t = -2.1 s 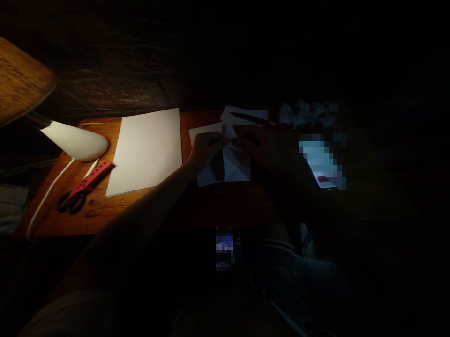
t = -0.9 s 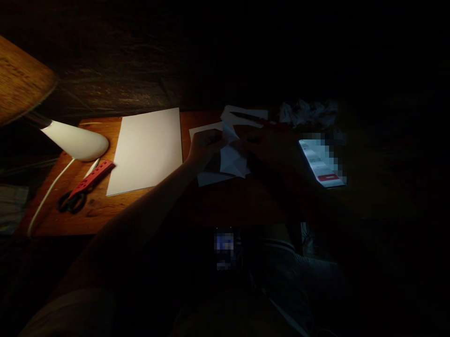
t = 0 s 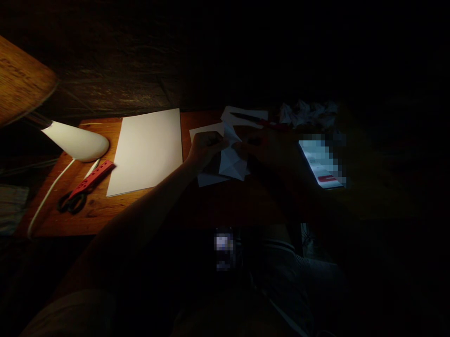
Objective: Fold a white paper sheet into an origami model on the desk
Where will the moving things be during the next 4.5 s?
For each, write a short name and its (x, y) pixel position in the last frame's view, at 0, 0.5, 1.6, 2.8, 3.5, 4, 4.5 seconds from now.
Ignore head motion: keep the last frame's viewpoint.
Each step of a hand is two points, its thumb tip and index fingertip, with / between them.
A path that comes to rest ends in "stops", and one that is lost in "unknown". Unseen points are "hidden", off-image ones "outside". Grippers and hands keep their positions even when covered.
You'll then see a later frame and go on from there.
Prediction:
creased white origami paper: (232, 156) (236, 166) (231, 168) (230, 166) (231, 165) (230, 162) (230, 157)
left hand: (231, 143)/(222, 148) (237, 156)/(228, 160) (236, 156)/(226, 160) (233, 155)/(227, 158) (234, 153)/(226, 157) (231, 146)/(224, 152) (228, 142)/(221, 148)
right hand: (230, 143)/(242, 151) (233, 135)/(243, 147) (239, 137)/(243, 145) (242, 135)/(245, 143) (240, 136)/(248, 144) (228, 140)/(243, 151) (228, 140)/(241, 152)

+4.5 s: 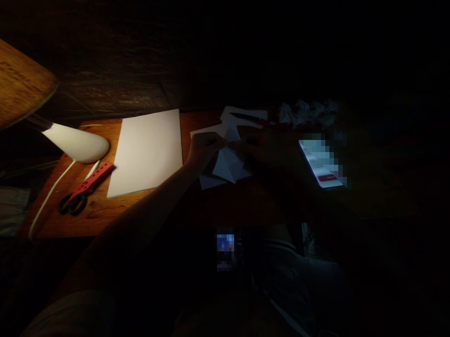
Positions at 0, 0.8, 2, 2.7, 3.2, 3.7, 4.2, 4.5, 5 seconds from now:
left hand: (228, 142)/(221, 148) (224, 136)/(215, 144) (234, 143)/(226, 148) (233, 145)/(223, 150) (234, 145)/(222, 150) (233, 145)/(224, 148) (228, 138)/(218, 145) (228, 138)/(218, 144) (224, 132)/(213, 142)
right hand: (228, 140)/(241, 152) (226, 143)/(241, 152) (225, 154)/(237, 161) (224, 161)/(234, 162) (224, 154)/(238, 160) stops

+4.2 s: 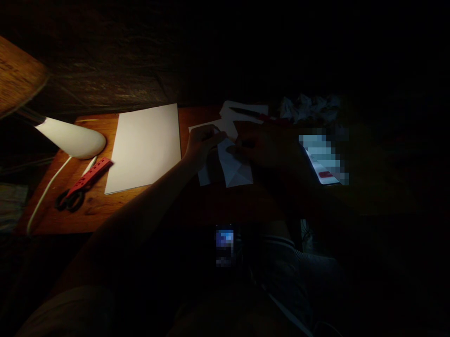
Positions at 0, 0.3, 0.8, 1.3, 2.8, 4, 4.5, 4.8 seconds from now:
creased white origami paper: (232, 159) (232, 159) (232, 160) (232, 160) (230, 158) (225, 155) stops
left hand: (228, 133)/(217, 141) (227, 133)/(217, 139) (223, 127)/(213, 138) (221, 126)/(212, 137) (234, 142)/(226, 144) (218, 126)/(211, 133) (212, 121)/(203, 131) (212, 120)/(204, 131)

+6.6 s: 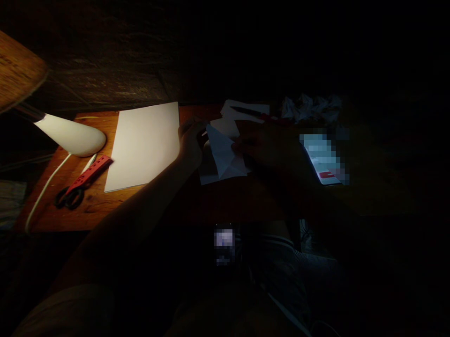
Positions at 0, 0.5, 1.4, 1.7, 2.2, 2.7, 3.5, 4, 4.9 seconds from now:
left hand: (205, 116)/(199, 128) (205, 117)/(199, 128) (227, 130)/(216, 132) (230, 138)/(222, 136) (226, 133)/(219, 133) (227, 137)/(218, 139) (230, 139)/(221, 138) (230, 140)/(221, 139) (223, 130)/(212, 134)
right hand: (229, 146)/(233, 153) (230, 146)/(233, 154) (233, 137)/(239, 149) (228, 141)/(235, 151) (230, 146)/(237, 153) (230, 148)/(237, 153) (233, 146)/(238, 147) stops

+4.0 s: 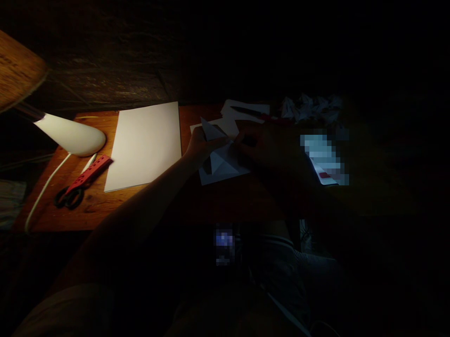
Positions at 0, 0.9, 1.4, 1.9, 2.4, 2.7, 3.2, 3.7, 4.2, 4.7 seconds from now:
creased white origami paper: (224, 153) (227, 154) (227, 153) (230, 152) (227, 151) (228, 150) (225, 152) (227, 147) (229, 157) (232, 162)
left hand: (230, 140)/(221, 138) (223, 130)/(212, 134) (223, 129)/(214, 132) (214, 119)/(203, 130) (210, 114)/(199, 128) (208, 114)/(199, 127) (207, 113)/(197, 129) (227, 133)/(219, 134) (229, 135)/(219, 135) (233, 143)/(228, 143)
right hand: (234, 145)/(236, 148) (235, 143)/(238, 145) (236, 143)/(239, 146) (239, 137)/(244, 142) (234, 141)/(242, 146) (236, 141)/(242, 145) (234, 146)/(238, 149) (233, 139)/(241, 145) (233, 146)/(236, 149) (231, 143)/(233, 149)

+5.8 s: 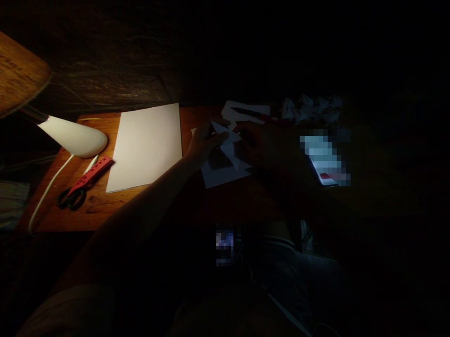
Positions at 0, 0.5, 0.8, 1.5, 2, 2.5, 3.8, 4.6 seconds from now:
creased white origami paper: (231, 148) (233, 154) (234, 159) (232, 159) (232, 159) (232, 160) (234, 152) (226, 152)
left hand: (229, 133)/(222, 127) (227, 137)/(226, 136) (234, 144)/(228, 141) (232, 145)/(239, 137) (235, 151)/(238, 136) (234, 148)/(233, 141) (232, 143)/(231, 135) (224, 143)/(223, 140)
right hand: (234, 144)/(233, 137) (231, 137)/(236, 145) (232, 140)/(237, 141) (245, 138)/(241, 134) (245, 144)/(239, 136) (244, 143)/(241, 141) (243, 135)/(245, 133) (246, 137)/(245, 132)

